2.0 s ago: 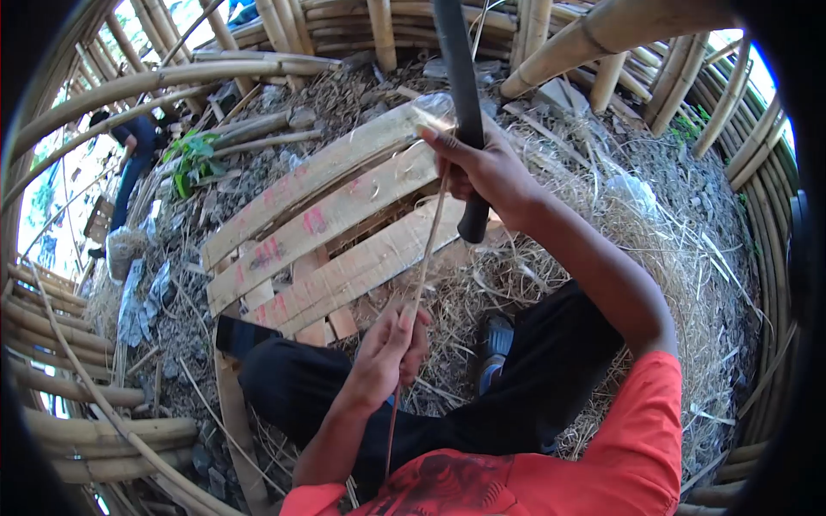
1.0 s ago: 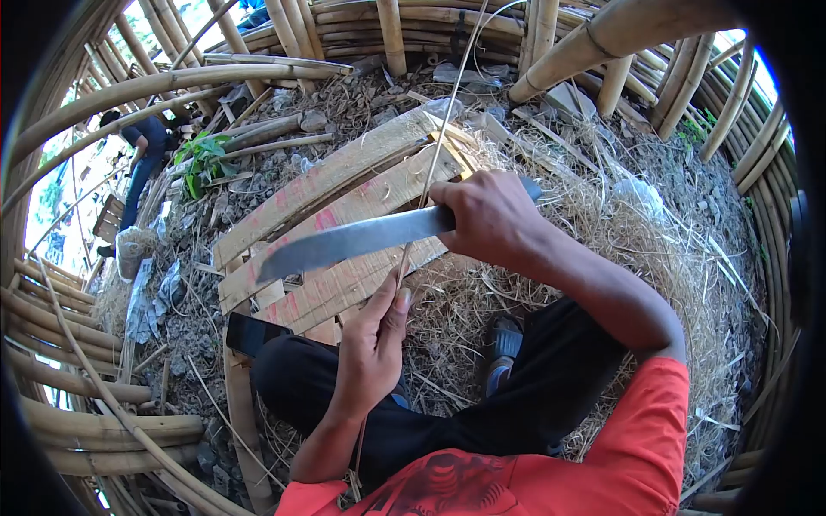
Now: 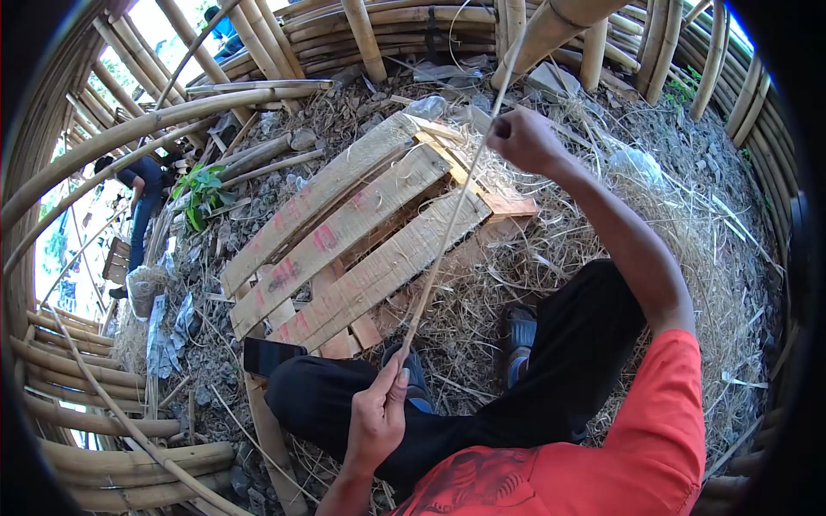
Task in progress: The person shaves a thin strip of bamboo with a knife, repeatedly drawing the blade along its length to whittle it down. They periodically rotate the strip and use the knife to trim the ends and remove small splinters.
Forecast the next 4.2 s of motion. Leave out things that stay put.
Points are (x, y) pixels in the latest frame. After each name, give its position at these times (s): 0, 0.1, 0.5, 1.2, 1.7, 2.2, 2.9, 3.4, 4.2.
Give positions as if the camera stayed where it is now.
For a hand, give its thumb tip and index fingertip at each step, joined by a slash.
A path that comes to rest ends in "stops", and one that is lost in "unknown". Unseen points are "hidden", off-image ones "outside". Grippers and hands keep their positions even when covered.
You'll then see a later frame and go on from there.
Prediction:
large knife with black handle: (501, 126) (452, 116) (427, 133) (386, 165) (384, 291) (396, 241) (470, 114) (514, 63) (519, 117)
thin bamboo strip: (441, 252) (430, 253) (416, 273) (373, 276) (380, 270) (386, 279) (418, 275) (453, 261) (426, 265)
left hand: (404, 377)/(399, 353) (400, 375)/(396, 354) (403, 370)/(408, 348) (375, 337)/(395, 347) (378, 346)/(392, 372) (391, 358)/(406, 379) (408, 403)/(415, 420) (427, 403)/(431, 421) (423, 350)/(433, 360)
right hand: (489, 138)/(495, 142) (468, 156)/(464, 161) (419, 178)/(433, 203) (407, 224)/(428, 225) (421, 262)/(416, 248) (429, 201)/(433, 196) (507, 120)/(507, 116) (536, 84)/(538, 83) (510, 132)/(521, 138)

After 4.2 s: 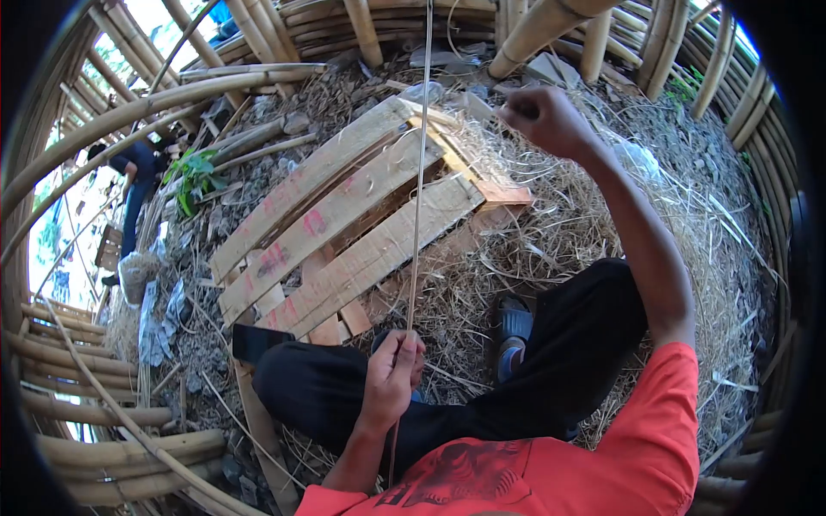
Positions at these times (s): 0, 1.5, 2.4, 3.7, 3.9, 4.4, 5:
large knife with black handle: (516, 103) (449, 119) (491, 36) (390, 262) (390, 252) (452, 69) (479, 47)
thin bamboo strip: (416, 252) (431, 256) (443, 235) (385, 238) (390, 249) (449, 259) (470, 244)
left hand: (411, 339)/(421, 349) (428, 365)/(441, 356) (429, 380)/(445, 372) (389, 336)/(406, 350) (396, 346)/(408, 359) (435, 382)/(442, 391) (446, 398)/(449, 406)
right hand: (506, 118)/(517, 125) (490, 121)/(488, 116) (514, 45)/(519, 45) (429, 233)/(424, 215) (428, 223)/(428, 205) (478, 101)/(483, 106) (492, 77)/(497, 79)

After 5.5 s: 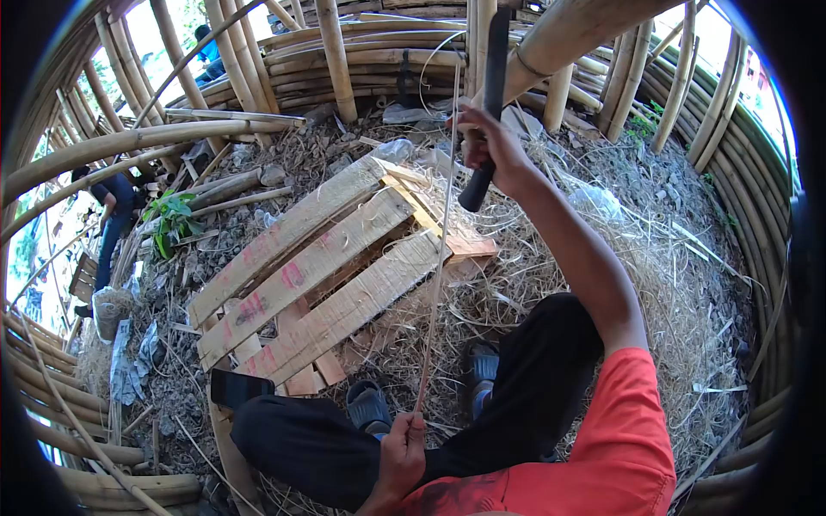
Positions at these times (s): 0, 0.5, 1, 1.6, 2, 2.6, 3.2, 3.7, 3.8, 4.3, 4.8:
large knife with black handle: (493, 97) (438, 129) (350, 319) (369, 319) (384, 216) (465, 131) (363, 334) (397, 152) (433, 145) (348, 226) (394, 175)
thin bamboo strip: (439, 277) (406, 310) (351, 334) (355, 339) (360, 339) (344, 329) (356, 333) (386, 334) (385, 328) (365, 336) (356, 338)
left hand: (420, 420)/(422, 427) (395, 404)/(404, 412) (348, 353)/(365, 368) (353, 356)/(370, 372) (359, 355)/(377, 373) (345, 350)/(363, 361) (354, 344)/(367, 359) (379, 352)/(392, 366) (380, 350)/(392, 362) (370, 341)/(382, 346) (359, 362)/(369, 365)
right hand: (465, 107)/(461, 130) (411, 174)/(418, 189) (377, 333)/(390, 315) (387, 280)/(387, 271) (415, 214)/(414, 203) (469, 157)/(480, 161) (388, 311)/(389, 298) (421, 169)/(431, 179) (429, 171)/(441, 181) (354, 287)/(369, 285) (375, 227)/(391, 241)

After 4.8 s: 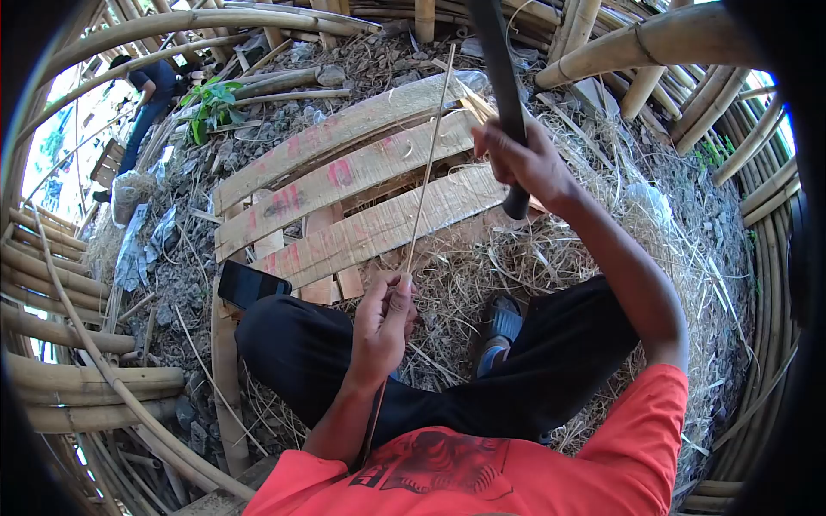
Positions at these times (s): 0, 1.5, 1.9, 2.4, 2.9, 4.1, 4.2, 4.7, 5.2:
large knife with black handle: (506, 90) (566, 89) (497, 81) (585, 64) (434, 225) (557, 79) (571, 76) (592, 63) (525, 103)
thin bamboo strip: (410, 255) (420, 252) (438, 251) (423, 247) (424, 228) (461, 222) (467, 224) (461, 227) (441, 238)
left hand: (407, 284)/(415, 290) (418, 280)/(417, 289) (434, 285)/(431, 294) (414, 292)/(423, 304) (411, 292)/(420, 303) (434, 318)/(438, 329) (438, 319)/(441, 329) (434, 318)/(437, 330) (428, 302)/(433, 316)
right hand: (471, 138)/(479, 160) (537, 100)/(542, 121) (462, 116)/(465, 138) (549, 79)/(533, 100) (472, 202)/(475, 198) (545, 93)/(537, 109) (551, 81)/(532, 101) (574, 70)/(561, 90) (512, 140)/(514, 154)

